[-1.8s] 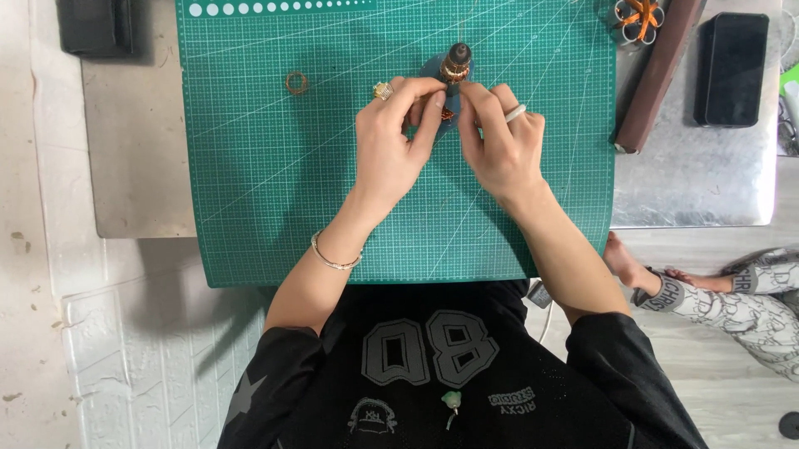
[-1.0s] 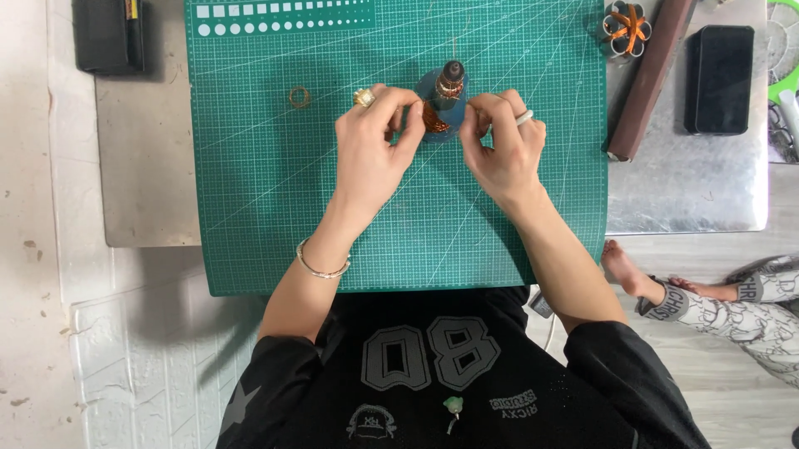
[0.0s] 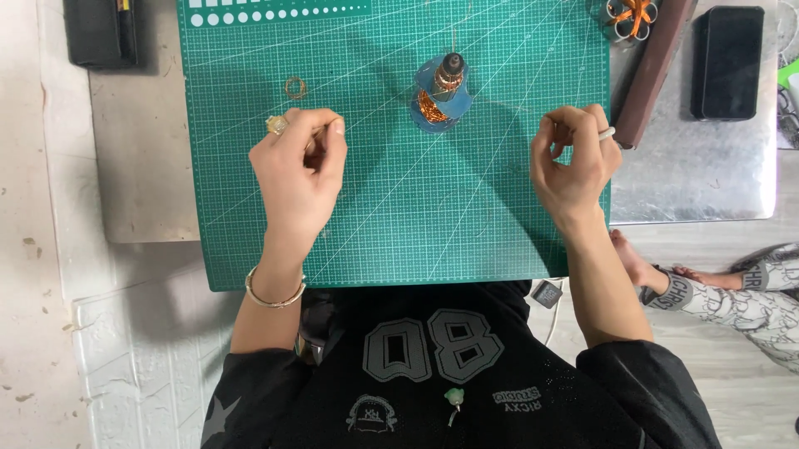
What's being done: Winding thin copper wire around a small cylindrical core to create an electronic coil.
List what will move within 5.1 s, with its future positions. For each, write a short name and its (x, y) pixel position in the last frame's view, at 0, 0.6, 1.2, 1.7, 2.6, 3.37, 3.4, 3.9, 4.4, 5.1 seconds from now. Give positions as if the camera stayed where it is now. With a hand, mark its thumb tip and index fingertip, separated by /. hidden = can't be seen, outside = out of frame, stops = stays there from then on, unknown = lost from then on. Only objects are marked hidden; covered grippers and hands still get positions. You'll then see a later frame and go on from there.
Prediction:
thin copper wire: (446, 94) (441, 91) (444, 88) (445, 89) (456, 114) (455, 100) (457, 100) (459, 93) (454, 88) (465, 88)
left hand: (331, 119)/(342, 128) (291, 125)/(303, 132) (334, 100)/(335, 96) (422, 99)/(431, 102) (459, 127)/(467, 128) (450, 111)/(455, 114) (447, 108)/(450, 110) (422, 97)/(423, 101) (390, 106)/(392, 115) (352, 115)/(354, 121)
right hand: (555, 116)/(547, 117) (574, 116)/(570, 114) (582, 68)/(569, 75) (462, 95)/(463, 101) (439, 126)/(440, 133) (469, 121)/(456, 113) (475, 115)/(462, 108) (497, 93)/(494, 101) (522, 79)/(519, 91) (588, 81)/(581, 94)

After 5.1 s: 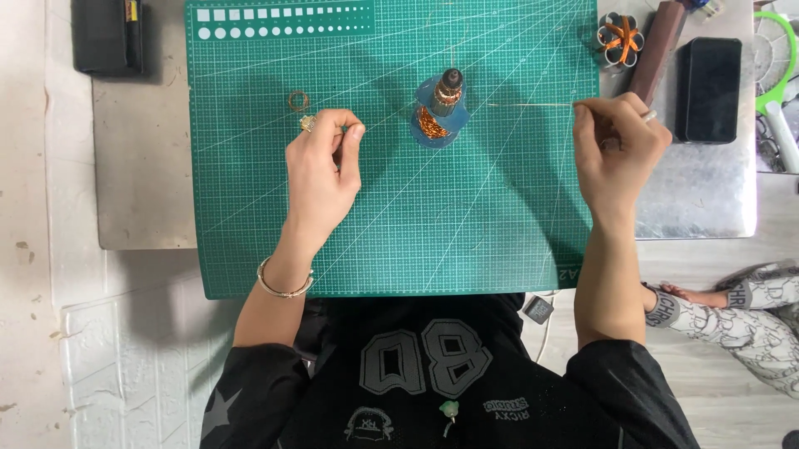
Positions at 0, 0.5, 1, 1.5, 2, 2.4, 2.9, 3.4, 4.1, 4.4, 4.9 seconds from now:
thin copper wire: (466, 104) (491, 103) (501, 98) (474, 99) (457, 101) (455, 111) (450, 147) (478, 135) (458, 115) (453, 110) (449, 106)
left hand: (356, 125)/(357, 132) (346, 125)/(348, 132) (337, 129)/(337, 136) (358, 109)/(364, 113) (439, 107)/(440, 106) (423, 132)/(429, 132) (448, 152)/(452, 158) (472, 155)/(474, 155) (445, 133)/(444, 124) (428, 120)/(430, 123) (383, 123)/(388, 128)
right hand: (582, 101)/(576, 112) (652, 101)/(639, 102) (692, 104)/(685, 102) (711, 89)/(722, 74) (562, 82)/(563, 47) (483, 118)/(480, 111) (446, 153)/(447, 159) (486, 121)/(482, 130) (475, 111)/(468, 122) (478, 109)/(472, 118) (517, 109)/(507, 116)

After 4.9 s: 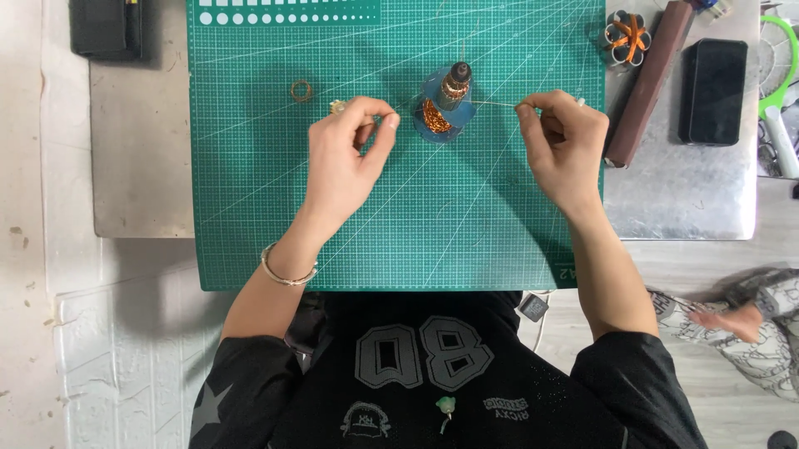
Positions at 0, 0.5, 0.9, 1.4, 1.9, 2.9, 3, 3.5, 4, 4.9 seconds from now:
thin copper wire: (458, 102) (450, 96) (452, 94) (449, 105) (458, 102) (447, 97) (445, 98) (453, 97) (464, 108) (462, 127)
left hand: (390, 117)/(395, 123) (321, 112)/(329, 117) (355, 122)/(352, 113) (438, 106)/(443, 102) (449, 103)/(453, 105) (294, 128)/(300, 131) (291, 135)/(296, 140) (381, 99)/(390, 87) (435, 127)/(446, 128) (460, 128)/(468, 135)
right hand: (525, 107)/(515, 114) (562, 117)/(552, 122) (577, 101)/(563, 92) (456, 114)/(455, 109) (464, 103)/(457, 107) (551, 112)/(539, 118) (555, 114)/(543, 121) (532, 109)/(527, 99) (486, 115)/(482, 112) (454, 135)/(463, 126)

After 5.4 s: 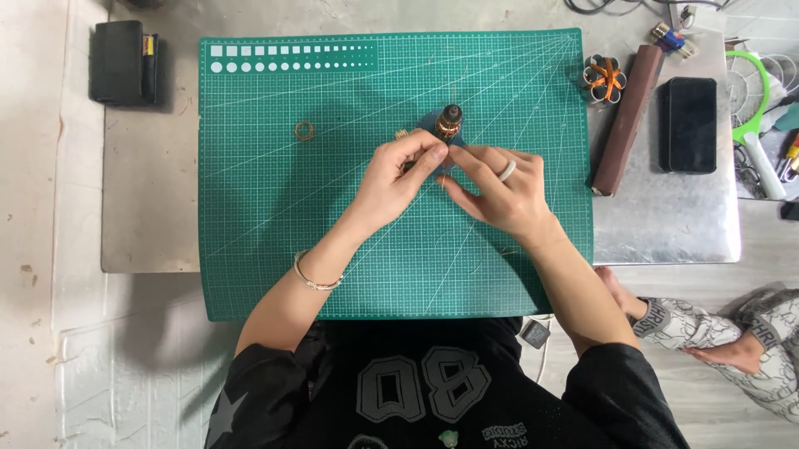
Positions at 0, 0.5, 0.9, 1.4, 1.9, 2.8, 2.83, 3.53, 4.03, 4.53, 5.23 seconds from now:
thin copper wire: (447, 150) (449, 154) (462, 148) (475, 148) (490, 149) (534, 141) (533, 142) (569, 147) (568, 149) (485, 129) (459, 130)
left hand: (445, 147)/(455, 164) (447, 152)/(451, 160) (444, 152)/(444, 152) (433, 146)/(433, 150) (414, 153)/(417, 158) (375, 153)/(377, 162) (374, 154)/(376, 162) (362, 159)/(363, 167) (357, 158)/(357, 159) (420, 145)/(417, 148) (444, 122)/(450, 99)
right hand: (447, 168)/(449, 152) (452, 167)/(454, 156) (483, 155)/(475, 158) (526, 151)/(517, 171) (580, 151)/(568, 162) (698, 150)/(680, 157) (700, 150)/(681, 157) (768, 165)/(755, 163) (785, 180)/(773, 175) (794, 168)/(781, 138) (468, 134)/(461, 128)

